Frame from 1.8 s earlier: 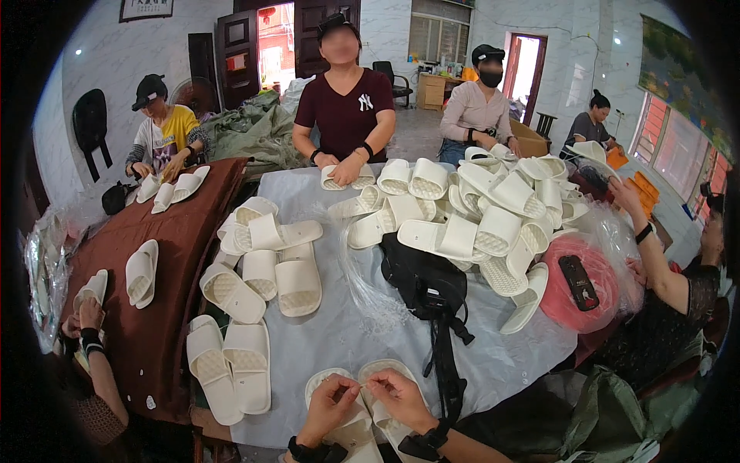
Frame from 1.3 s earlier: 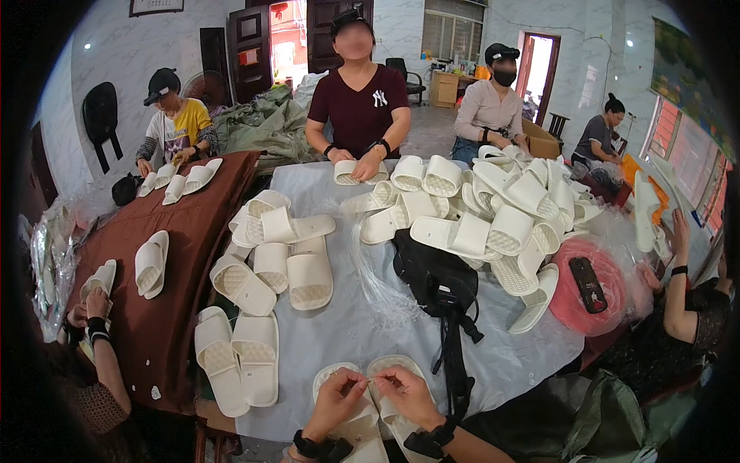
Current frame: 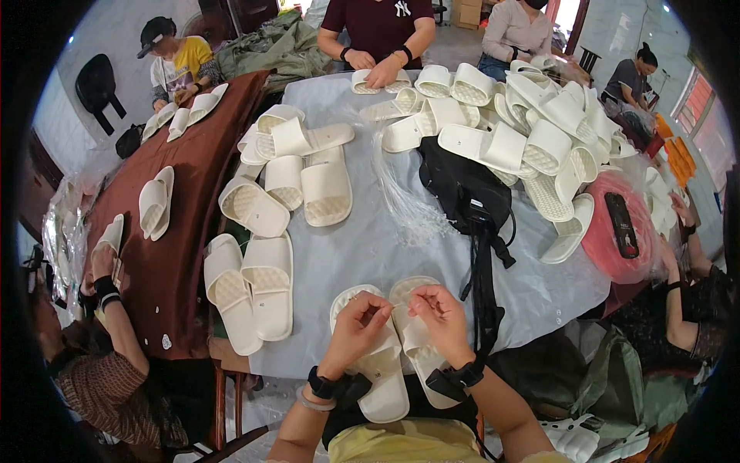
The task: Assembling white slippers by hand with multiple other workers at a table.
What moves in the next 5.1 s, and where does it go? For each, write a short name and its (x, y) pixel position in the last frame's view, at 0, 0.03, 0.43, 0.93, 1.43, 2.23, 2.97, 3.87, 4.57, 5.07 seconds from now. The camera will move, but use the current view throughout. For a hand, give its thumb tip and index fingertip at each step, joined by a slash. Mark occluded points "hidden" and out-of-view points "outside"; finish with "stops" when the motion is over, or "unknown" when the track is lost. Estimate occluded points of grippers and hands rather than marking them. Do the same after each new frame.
white slipper: (370, 354) (370, 354) (370, 354) (370, 354) (370, 354) (370, 354) (570, 25) hidden hidden hidden
white slipper: (427, 343) (427, 343) (427, 343) (427, 343) (427, 343) (427, 343) (565, 92) hidden hidden hidden
thin clear plastic tie: (400, 304) (399, 305) (394, 303) (389, 304) (380, 307) (384, 298) hidden hidden hidden hidden
left hand: (389, 311)/(387, 310) (389, 311)/(387, 310) (389, 307)/(389, 307) (385, 307)/(384, 307) (379, 310)/(377, 310) (385, 305)/(382, 303) (326, 332)/(325, 320) (433, 272)/(433, 270) (457, 335)/(460, 329) (459, 394)/(461, 387)
right hand: (414, 303)/(411, 297) (415, 302)/(412, 296) (403, 306)/(403, 298) (398, 310)/(398, 303) (390, 313)/(389, 305) (390, 304)/(391, 299) (669, 102)/(665, 102) outside/(290, 453) outside outside

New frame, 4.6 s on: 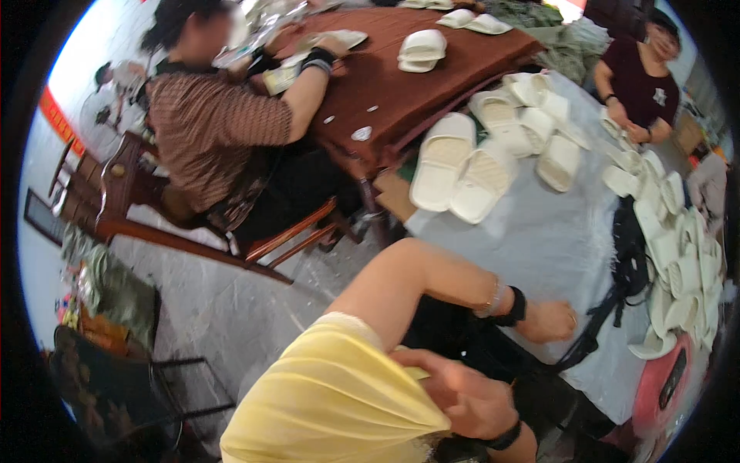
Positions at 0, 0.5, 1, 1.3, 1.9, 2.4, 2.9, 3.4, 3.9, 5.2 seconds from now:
white slipper: (442, 161) (442, 161) (442, 161) (442, 161) (442, 161) (444, 151) (438, 185) (497, 250) stops
white slipper: (483, 182) (483, 182) (483, 182) (483, 182) (483, 182) (480, 180) (470, 223) (531, 294) (537, 294) (537, 294)
thin clear plastic tie: hidden hidden hidden hidden hidden hidden hidden hidden (596, 222) (491, 337)
left hand: (555, 341)/(560, 339) (509, 388)/(515, 384) (502, 399)/(509, 394) (518, 427)/(525, 424) (519, 410)/(528, 406) (475, 180)/(448, 146) (456, 206)/(445, 191) (509, 294)/(507, 254) (505, 304)/(518, 287) (404, 246)/(419, 237)
right hand: (461, 359)/(393, 358) (475, 370)/(377, 378) (481, 397)/(371, 390) (526, 425)/(425, 407) (557, 379)/(451, 358) (576, 338)/(561, 326) (592, 330)/(585, 318) (597, 225)/(600, 223) (600, 228)/(601, 230) (554, 391)/(548, 397)

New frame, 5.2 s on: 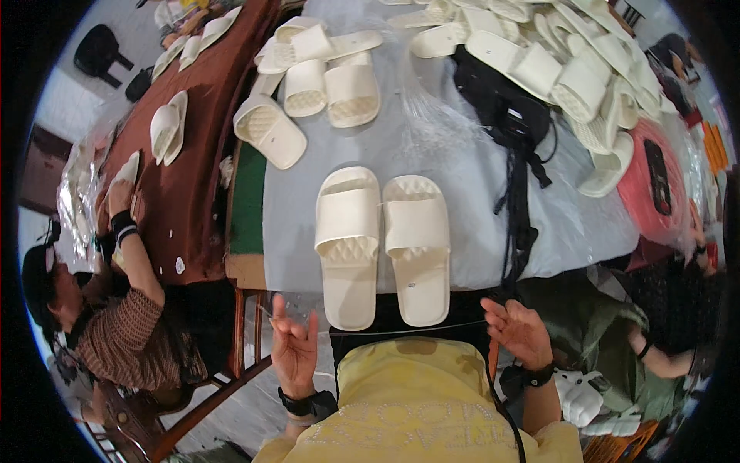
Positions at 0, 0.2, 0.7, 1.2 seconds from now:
thin clear plastic tie: (399, 331) (428, 332) (431, 326) (348, 200)
left hand: (273, 325)/(280, 302) (346, 331)/(361, 330) (345, 287)/(351, 274) (359, 238)/(364, 233)
right hand: (517, 310)/(515, 320) (531, 307)/(532, 320) (498, 260)/(490, 256) (343, 182)/(353, 183)

